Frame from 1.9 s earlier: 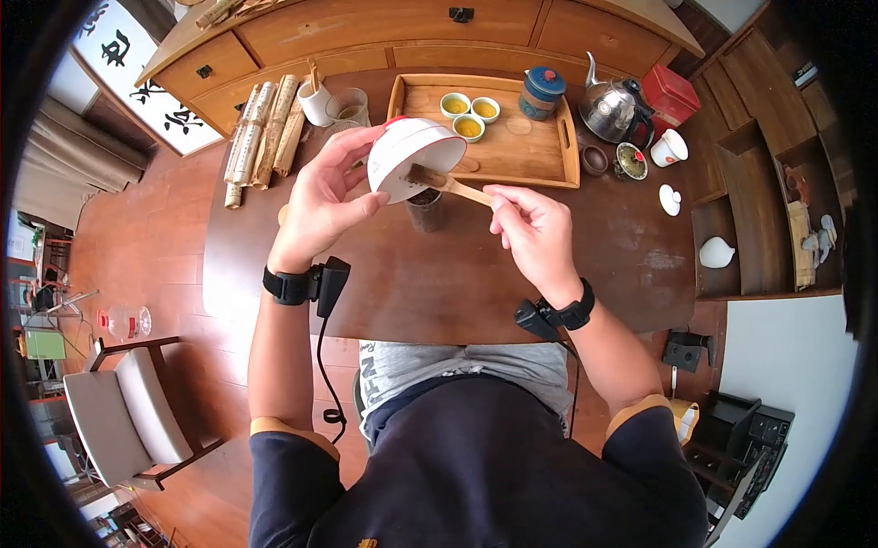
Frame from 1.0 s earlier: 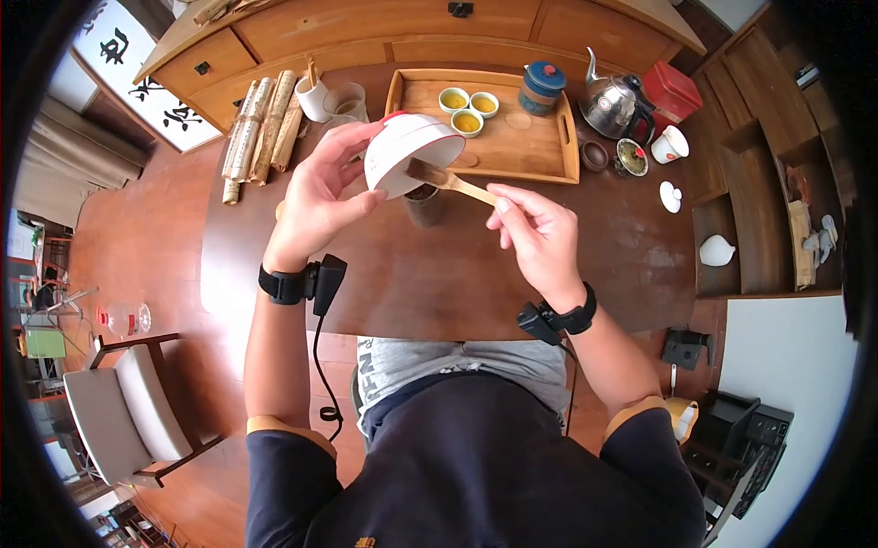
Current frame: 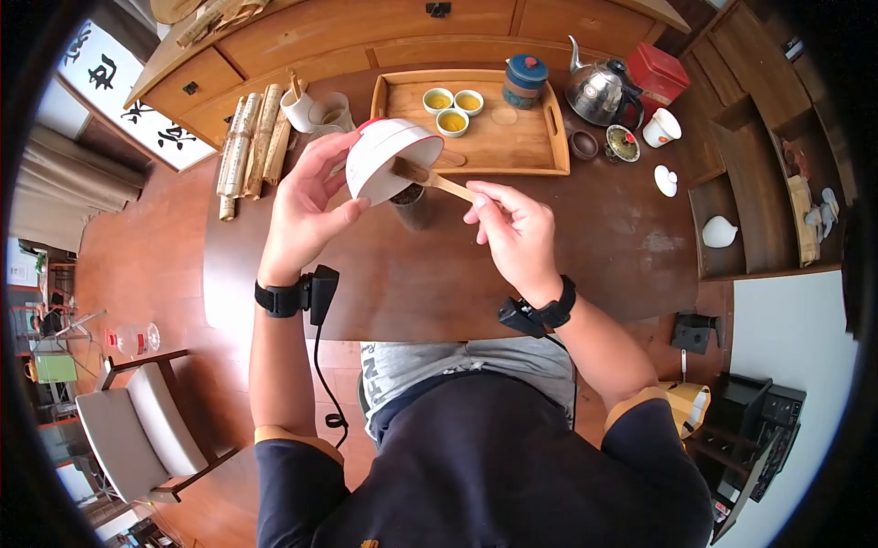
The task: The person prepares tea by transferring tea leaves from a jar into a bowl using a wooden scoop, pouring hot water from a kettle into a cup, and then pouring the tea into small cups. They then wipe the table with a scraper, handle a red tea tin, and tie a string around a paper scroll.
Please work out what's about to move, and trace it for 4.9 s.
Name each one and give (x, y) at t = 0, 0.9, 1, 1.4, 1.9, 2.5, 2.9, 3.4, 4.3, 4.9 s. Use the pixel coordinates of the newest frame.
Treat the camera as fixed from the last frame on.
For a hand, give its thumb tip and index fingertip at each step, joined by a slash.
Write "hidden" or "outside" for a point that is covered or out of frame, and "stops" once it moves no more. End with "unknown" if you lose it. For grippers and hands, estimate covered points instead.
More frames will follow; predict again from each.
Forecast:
white bowl with red rim: (391, 159) (392, 158) (390, 159) (386, 159) (388, 157) (396, 161) (386, 156) (388, 160) (372, 154) (322, 158)
wooden tea scoop: (438, 182) (443, 192) (448, 195) (431, 164) (432, 184) (440, 176) (448, 195) (444, 191) (452, 185) (481, 164)
left hand: (365, 205)/(360, 135) (368, 210)/(363, 140) (364, 210)/(359, 139) (363, 202)/(351, 136) (365, 205)/(353, 137) (371, 212)/(361, 140) (367, 208)/(352, 141) (371, 211)/(351, 142) (357, 209)/(335, 142) (293, 198)/(274, 154)
right hand: (479, 200)/(470, 185) (485, 205)/(474, 193) (489, 209)/(478, 197) (467, 176)/(455, 165) (475, 201)/(465, 192) (469, 189)/(457, 176) (490, 211)/(478, 200) (484, 203)/(473, 191) (489, 203)/(476, 189) (522, 179)/(505, 169)

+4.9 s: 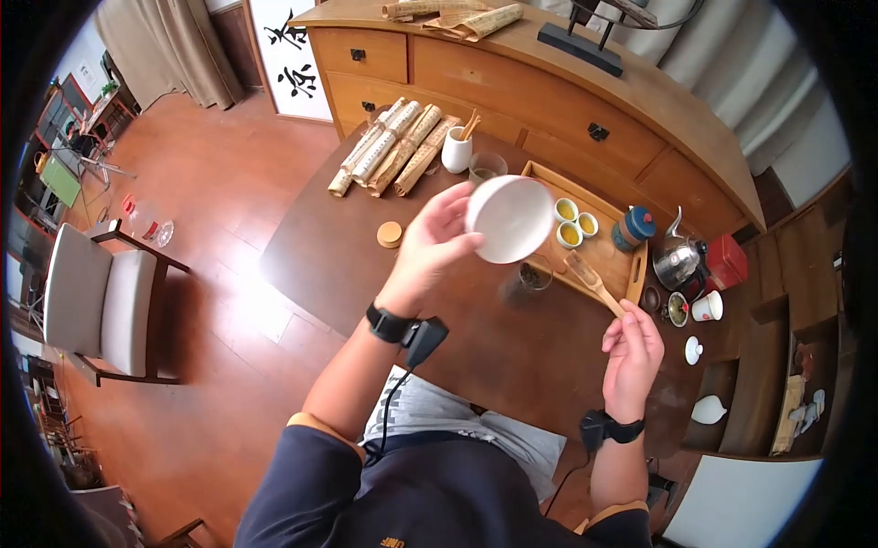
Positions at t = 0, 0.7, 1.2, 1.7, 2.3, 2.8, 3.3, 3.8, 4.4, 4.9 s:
white bowl with red rim: (510, 219) (336, 221) (344, 220) stops
wooden tea scoop: (598, 286) (482, 102) (472, 126) stops
glass jar of tea leaves: (525, 282) (525, 282) (525, 282) (525, 282) (525, 282) (525, 282) (525, 282) (522, 279) (621, 352) (627, 349)
round wooden lid: (390, 234) (390, 234) (390, 234) (390, 234) hidden hidden (517, 300) (595, 333) stops
left hand: (481, 236)/(471, 187) (321, 237)/(331, 236) (328, 238)/(332, 232) (326, 230)/(329, 227) (324, 231)/(333, 228) (328, 235)/(324, 233) (406, 265)/(407, 263) (530, 304)/(525, 262) (625, 366)/(629, 329) (630, 366)/(639, 342)
right hand: (630, 314)/(622, 301) (501, 82)/(500, 85) (478, 108)/(479, 108) (395, 219)/(411, 212) (387, 250)/(392, 232) (387, 245)/(393, 231) (500, 316)/(511, 296) (606, 323)/(595, 323) (605, 329)/(589, 325) (604, 330)/(586, 325)

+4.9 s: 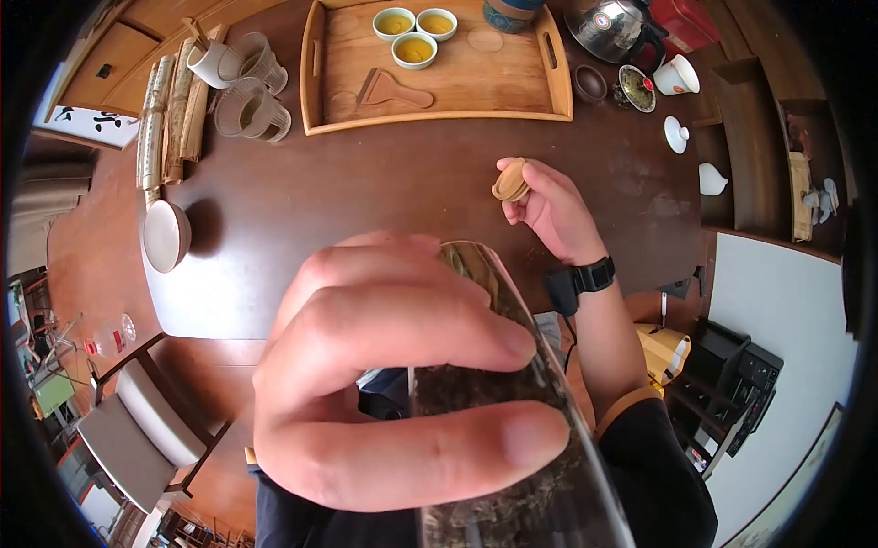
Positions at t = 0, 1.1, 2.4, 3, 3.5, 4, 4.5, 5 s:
glass jar of tea leaves: (501, 411) hidden (424, 448) (328, 452) (315, 475) (361, 261) (367, 226) (373, 215)
round wooden lid: (512, 179) (510, 181) (506, 192) (492, 356) (544, 491) (338, 295) (336, 236) (354, 213)
right hand: (530, 167)/(500, 167) (525, 167)/(500, 168) (533, 180)/(505, 171) (544, 485)/(562, 321) outside/(599, 460) (387, 328)/(341, 281) (370, 266)/(340, 229) (392, 206)/(370, 166)

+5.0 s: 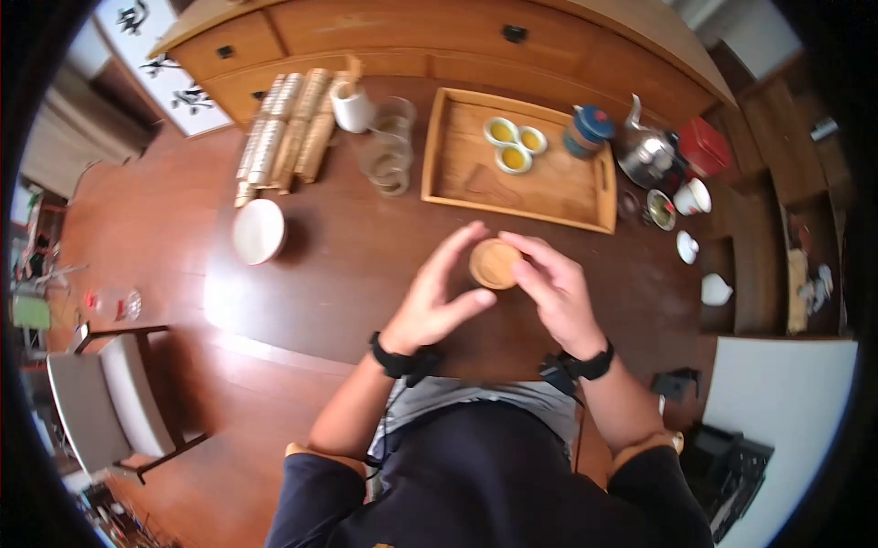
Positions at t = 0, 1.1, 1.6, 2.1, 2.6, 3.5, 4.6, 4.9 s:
glass jar of tea leaves: (491, 271) (483, 273) (489, 272) (484, 265) (445, 57) (395, 78) stops
round wooden lid: (495, 263) (498, 264) (503, 268) (496, 254) (454, 15) (389, 54) stops
left hand: (491, 300)/(474, 226) (488, 287)/(484, 238) (436, 265)/(446, 234) (386, 223)/(415, 226) (394, 226)/(419, 230) (406, 231)/(420, 229) (410, 241)/(414, 246) (414, 233)/(415, 240)
right hand: (516, 266)/(504, 237) (520, 268)/(511, 240) (497, 297)/(506, 253) (476, 285)/(497, 200) (427, 39)/outside (373, 78)/(394, 31) (584, 343)/(580, 349) (607, 336)/(603, 342)

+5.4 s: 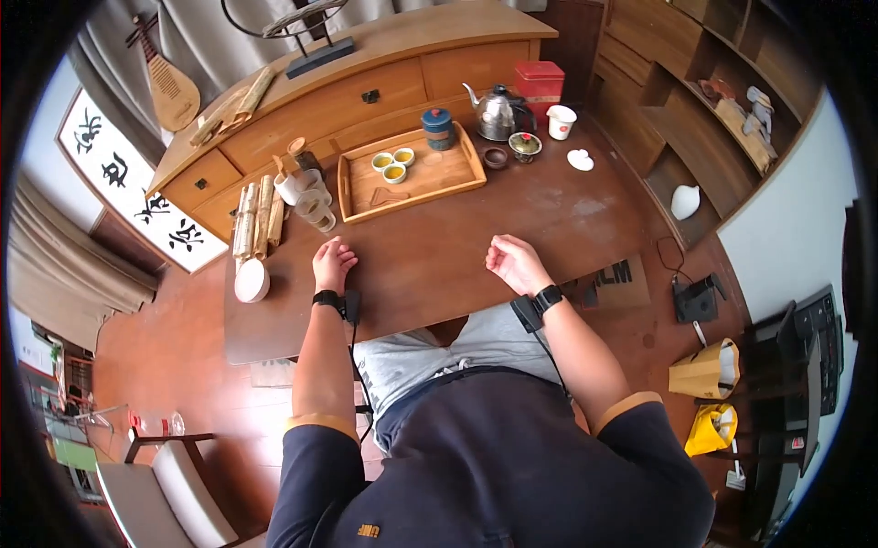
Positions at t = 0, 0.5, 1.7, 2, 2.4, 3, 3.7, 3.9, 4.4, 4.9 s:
clear plastic cup: (316, 210) (316, 210) (313, 210) (311, 211) (334, 227) (369, 226) (381, 219) (385, 215) (391, 215) (394, 224)
small white teacup: (395, 173) (395, 173) (395, 173) (394, 174) (394, 172) (393, 173) (399, 171) (398, 172) (396, 194) (386, 206)
left hand: (336, 237)/(340, 239) (336, 237)/(340, 239) (328, 213)/(299, 211) (325, 212)/(303, 210) (349, 229)/(324, 222) (380, 233)/(354, 220) (391, 228)/(367, 212) (394, 225)/(371, 208) (402, 224)/(381, 208) (404, 232)/(384, 210)
right hand: (497, 238)/(495, 244) (495, 240)/(494, 247) (396, 184)/(409, 160) (389, 186)/(405, 164) (385, 185)/(403, 165) (382, 182)/(400, 166) (394, 181)/(401, 164) (393, 183)/(395, 161) (398, 206)/(391, 177) (402, 210)/(389, 199)

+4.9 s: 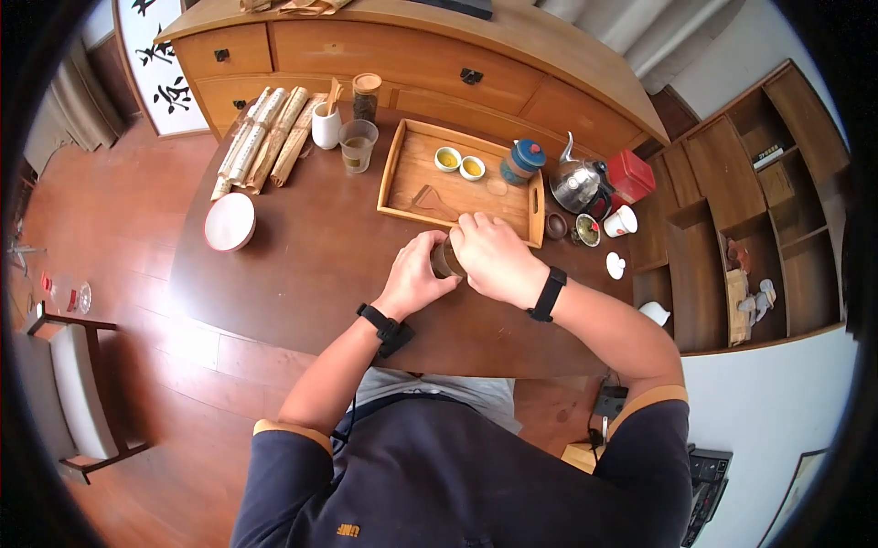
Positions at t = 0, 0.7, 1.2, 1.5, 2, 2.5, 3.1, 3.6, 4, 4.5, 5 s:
small white teacup: (452, 240) (424, 249) (433, 247) (427, 246) hidden hidden (466, 251) (505, 188) (505, 197) hidden hidden
left hand: (455, 278)/(444, 240) (448, 279)/(441, 237) (441, 282)/(438, 242) (442, 283)/(440, 243) (446, 281)/(444, 242) (448, 282)/(448, 246) (449, 283)/(448, 243) (446, 285)/(447, 243) (445, 285)/(447, 239) (397, 243)/(403, 226) (399, 247)/(406, 232)
right hand: (472, 261)/(466, 241) (448, 259)/(440, 247) (456, 254)/(440, 240) (454, 256)/(437, 241) (453, 263)/(450, 246) (456, 260)/(456, 247) (479, 264)/(468, 237) (495, 199)/(508, 185) (495, 209)/(508, 193) (463, 182)/(486, 158) (464, 179)/(478, 167)

